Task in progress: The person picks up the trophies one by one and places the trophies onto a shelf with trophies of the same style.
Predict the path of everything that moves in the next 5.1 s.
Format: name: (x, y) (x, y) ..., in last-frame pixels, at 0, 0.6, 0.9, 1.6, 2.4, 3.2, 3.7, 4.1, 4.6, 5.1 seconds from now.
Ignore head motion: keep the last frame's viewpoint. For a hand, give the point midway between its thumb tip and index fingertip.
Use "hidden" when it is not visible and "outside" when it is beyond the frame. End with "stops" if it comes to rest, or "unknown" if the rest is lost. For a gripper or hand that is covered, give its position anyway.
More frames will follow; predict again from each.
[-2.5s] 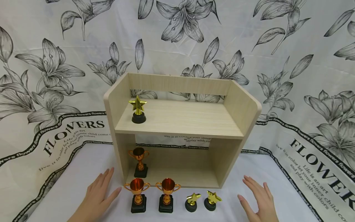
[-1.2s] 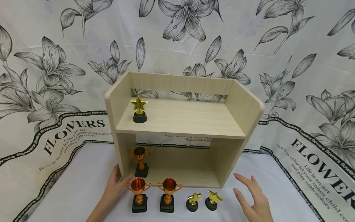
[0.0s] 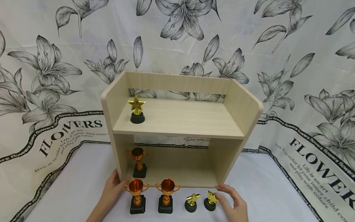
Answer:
right hand: (223, 188) (219, 192) (217, 192) (218, 193) (218, 193) (220, 194) (220, 193) (220, 191) (220, 190) (221, 187)

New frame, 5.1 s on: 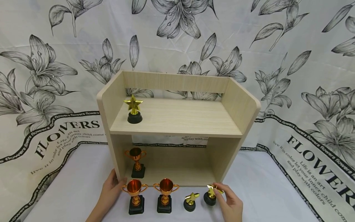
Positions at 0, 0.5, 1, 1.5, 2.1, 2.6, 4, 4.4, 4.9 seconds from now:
gold star trophy with round black base: (211, 195) (212, 193) (213, 192) (214, 190) (215, 188) (215, 186) (211, 181) (209, 178) (210, 176)
right hand: (220, 186) (221, 184) (222, 182) (223, 180) (224, 177) (225, 176) (221, 172) (220, 169) (219, 166)

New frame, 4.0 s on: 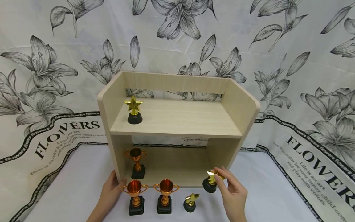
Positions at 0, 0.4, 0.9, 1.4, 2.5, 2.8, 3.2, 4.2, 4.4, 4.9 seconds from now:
gold star trophy with round black base: (211, 181) (209, 178) (210, 176) (207, 175) (203, 172) (202, 171) (199, 170) (193, 168) stops
right hand: (221, 173) (220, 169) (219, 167) (216, 164) (213, 162) (211, 161) (208, 161) (203, 157) stops

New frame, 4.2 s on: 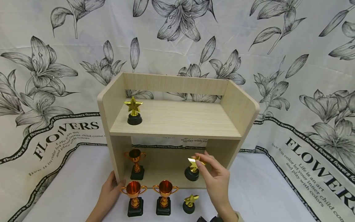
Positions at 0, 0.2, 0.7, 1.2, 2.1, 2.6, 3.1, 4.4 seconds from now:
gold star trophy with round black base: (193, 169) (193, 168) (191, 167) (190, 165) (188, 162) (185, 160) (185, 156) (185, 152)
right hand: (202, 158) (202, 157) (201, 155) (199, 155) (197, 151) (195, 149) (194, 145) (194, 141)

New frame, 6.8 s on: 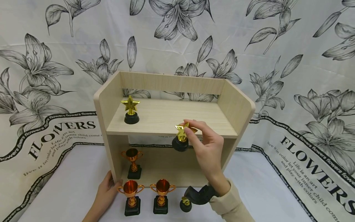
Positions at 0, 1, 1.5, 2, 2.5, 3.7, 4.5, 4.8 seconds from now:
gold star trophy with round black base: (181, 138) (181, 132) (181, 127) (180, 123) (178, 117) (176, 113) stops
right hand: (191, 125) (190, 120) (190, 115) (188, 110) (186, 105) (182, 102) stops

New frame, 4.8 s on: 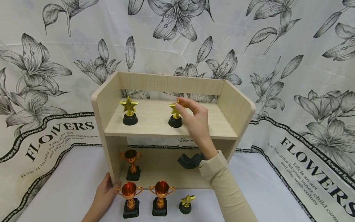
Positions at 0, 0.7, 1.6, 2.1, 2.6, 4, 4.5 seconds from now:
right hand: (182, 102) (188, 100) (200, 111) (202, 117) (204, 124) (206, 141) (206, 148)

